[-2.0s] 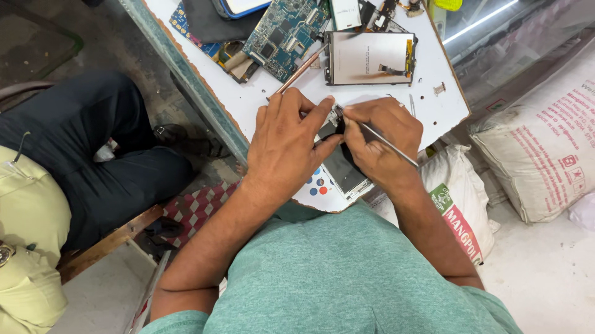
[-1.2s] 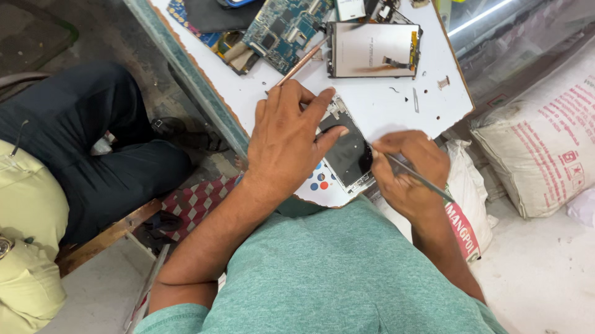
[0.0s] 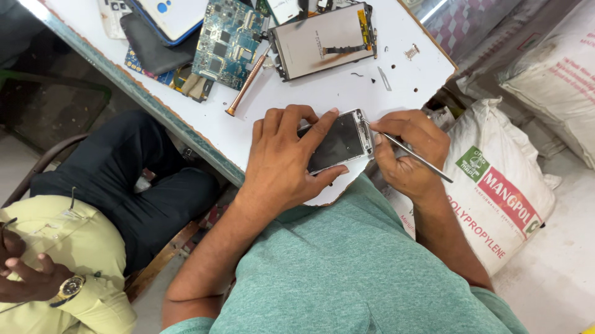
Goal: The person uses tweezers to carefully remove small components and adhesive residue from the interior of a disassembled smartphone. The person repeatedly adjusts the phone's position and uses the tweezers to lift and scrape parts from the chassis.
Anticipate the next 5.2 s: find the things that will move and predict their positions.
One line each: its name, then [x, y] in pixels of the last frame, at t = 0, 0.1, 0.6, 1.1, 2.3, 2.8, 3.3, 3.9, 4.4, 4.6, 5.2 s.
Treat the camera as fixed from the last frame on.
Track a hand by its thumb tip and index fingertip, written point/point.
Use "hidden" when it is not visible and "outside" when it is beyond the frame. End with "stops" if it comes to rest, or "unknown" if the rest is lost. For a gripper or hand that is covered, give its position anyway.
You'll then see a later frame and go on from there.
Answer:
smartphone chassis with black interior and white rim: [324, 146] [324, 145] [326, 143] [328, 141] [330, 138] stops
metal tweezers: [411, 153] [405, 152] [400, 145] [411, 139] [401, 139] [397, 140] [395, 143] [402, 136] [406, 140] [401, 138] [401, 136]
left hand: [341, 174]/[334, 111] [343, 173]/[336, 110] [346, 172]/[340, 109] [347, 168]/[340, 109] [348, 165]/[340, 107] [349, 165]/[340, 106] [351, 164]/[341, 106] stops
right hand: [378, 133]/[378, 124] [377, 134]/[380, 127] [372, 119]/[378, 118] [370, 109]/[380, 106] [359, 103]/[368, 102] [359, 112]/[368, 111] [363, 118]/[369, 117] [366, 106]/[373, 101] [364, 105]/[373, 98] [360, 99]/[369, 95] [353, 100]/[364, 96]

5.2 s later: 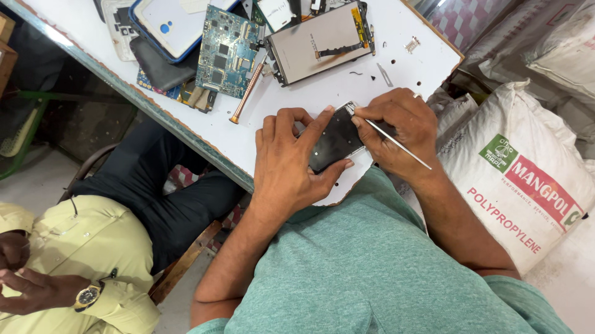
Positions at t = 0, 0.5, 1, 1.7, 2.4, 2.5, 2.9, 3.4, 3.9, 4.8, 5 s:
metal tweezers: [392, 140] [398, 139] [397, 136] [404, 130] [407, 121] [402, 120] [383, 125] [380, 133] [395, 150] [414, 151] [412, 148]
left hand: [349, 167]/[330, 111] [348, 167]/[331, 112] [348, 167]/[329, 112] [347, 168]/[328, 112] [345, 176]/[326, 122] [342, 175]/[324, 121] [339, 176]/[320, 122] [340, 175]/[319, 120] [344, 173]/[321, 118] [343, 167]/[342, 161] [342, 167]/[342, 162]
right hand: [341, 108]/[350, 103] [343, 107]/[353, 102] [341, 106]/[350, 97] [347, 100]/[357, 90] [357, 104]/[359, 93] [356, 102]/[357, 92] [352, 104]/[349, 98] [358, 112]/[344, 103] [354, 124]/[362, 121] [366, 156]/[368, 147] [371, 154]/[372, 144]

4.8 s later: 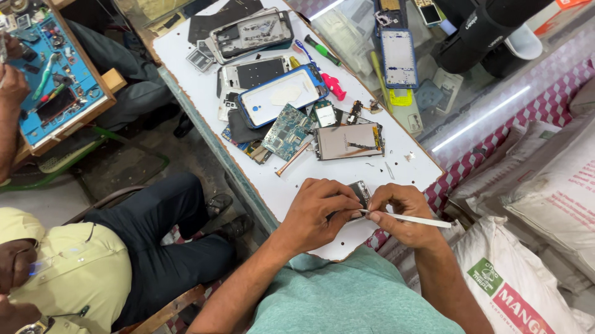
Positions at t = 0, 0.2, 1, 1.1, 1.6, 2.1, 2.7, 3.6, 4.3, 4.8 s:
metal tweezers: [406, 218] [405, 215] [421, 208] [419, 208] [412, 208] [407, 216] [396, 221] [381, 221] stops
left hand: [356, 215]/[357, 210] [357, 213]/[358, 209] [306, 184]/[300, 186] [310, 186]/[302, 181] [354, 226]/[360, 190] [352, 222]/[341, 172] [352, 216]/[340, 167] [351, 212]/[341, 166] stops
right hand: [372, 216]/[374, 210] [375, 215]/[376, 208] [397, 199]/[398, 196] [395, 199]/[398, 196] [397, 204]/[393, 191] [388, 211]/[392, 202] [382, 211]/[383, 208] [364, 199]/[368, 199] [370, 207]/[373, 205] [367, 203]/[371, 201]

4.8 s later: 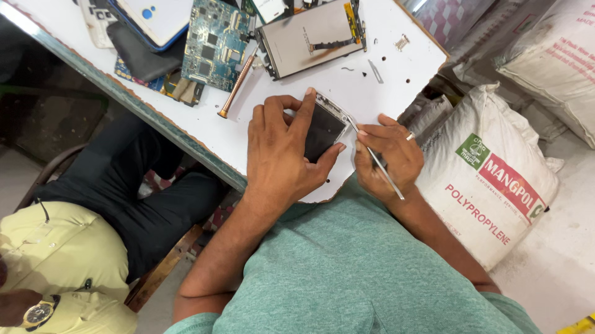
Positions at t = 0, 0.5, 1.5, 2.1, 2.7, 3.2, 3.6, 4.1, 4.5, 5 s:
smartphone chassis with black interior and white rim: [312, 138] [313, 139] [319, 157] [313, 162] [302, 193] [309, 189] [316, 185] [324, 181] [335, 178] [329, 172]
metal tweezers: [376, 160] [379, 160] [399, 173] [389, 172] [395, 195] [394, 183] [400, 165] [416, 137] [412, 137] [427, 119]
left hand: [338, 148]/[312, 90] [338, 150]/[313, 92] [341, 168]/[316, 106] [339, 168]/[347, 148] [337, 169]/[339, 166] [323, 152]/[325, 150] [320, 143]/[317, 136] [353, 155]/[352, 143] [354, 149]/[364, 135] [355, 152]/[363, 141]
right hand: [356, 135]/[361, 132] [359, 138]/[364, 135] [374, 154]/[377, 149] [363, 166]/[369, 158] [362, 183]/[366, 178] [368, 173]/[369, 166] [370, 165]/[367, 154] [384, 145]/[384, 136] [383, 145]/[387, 135] [396, 129]/[396, 124]

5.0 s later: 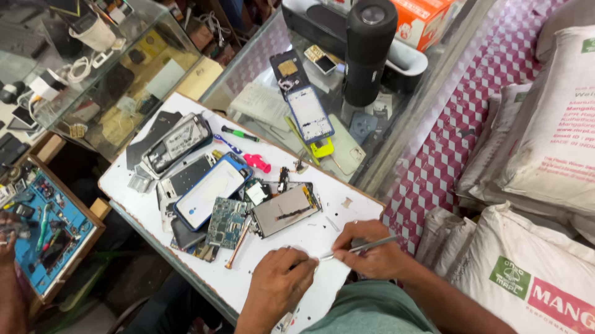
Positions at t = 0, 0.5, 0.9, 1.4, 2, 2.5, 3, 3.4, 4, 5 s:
smartphone chassis with black interior and white rim: [293, 292] [288, 284] [274, 287] [269, 275] [277, 274] [276, 276] [277, 273] [275, 273] [270, 277] [269, 279]
metal tweezers: [359, 248] [356, 254] [344, 268] [337, 273] [332, 270] [328, 276] [328, 272] [320, 265] [318, 276] [320, 273]
left hand: [313, 276]/[315, 267] [302, 263]/[301, 257] [297, 266]/[294, 259] [296, 284]/[267, 240] [302, 288]/[272, 244] [299, 283]/[269, 242] [300, 279]/[270, 240] [299, 280]/[272, 241] [293, 286]/[265, 245] [291, 287]/[262, 245]
right hand: [337, 257]/[339, 254] [336, 253]/[339, 244] [327, 268]/[326, 261] [319, 266]/[320, 262] [313, 261]/[316, 260] [304, 261]/[308, 259] [304, 259]/[308, 257] [297, 257]/[298, 251] [303, 272]/[293, 258] [301, 263]/[300, 262]

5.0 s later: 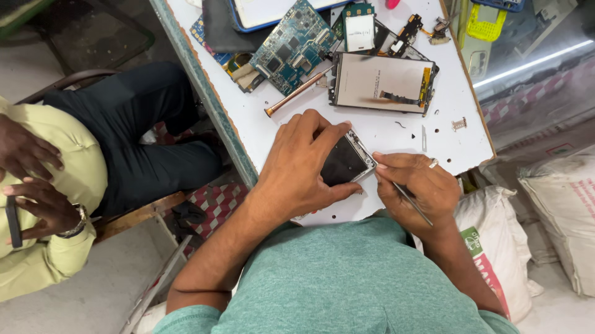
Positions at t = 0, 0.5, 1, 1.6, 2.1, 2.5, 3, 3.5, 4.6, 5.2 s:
smartphone chassis with black interior and white rim: [335, 169] [331, 170] [333, 171] [335, 167] [335, 168] [333, 169] [337, 169] [337, 169] [332, 179] [326, 183]
metal tweezers: [403, 194] [389, 183] [398, 189] [403, 189] [399, 182] [388, 176] [397, 190] [410, 210] [428, 198] [398, 173]
tiny thin dark strip: hidden hidden hidden hidden hidden hidden hidden [368, 152] [364, 130] [364, 130]
left hand: [355, 190]/[348, 124] [352, 192]/[345, 126] [354, 188]/[347, 125] [355, 188]/[346, 125] [356, 189]/[347, 125] [355, 189]/[348, 120] [358, 188]/[349, 127] [359, 187]/[355, 125] [352, 205]/[349, 136] [339, 140]/[357, 119]
right hand: [379, 170]/[383, 169] [371, 166]/[374, 162] [375, 165]/[379, 160] [378, 166]/[383, 164] [373, 163]/[379, 161] [362, 160]/[368, 151] [375, 167]/[383, 163] [390, 190]/[398, 188] [406, 180]/[415, 177] [382, 166]/[390, 153]

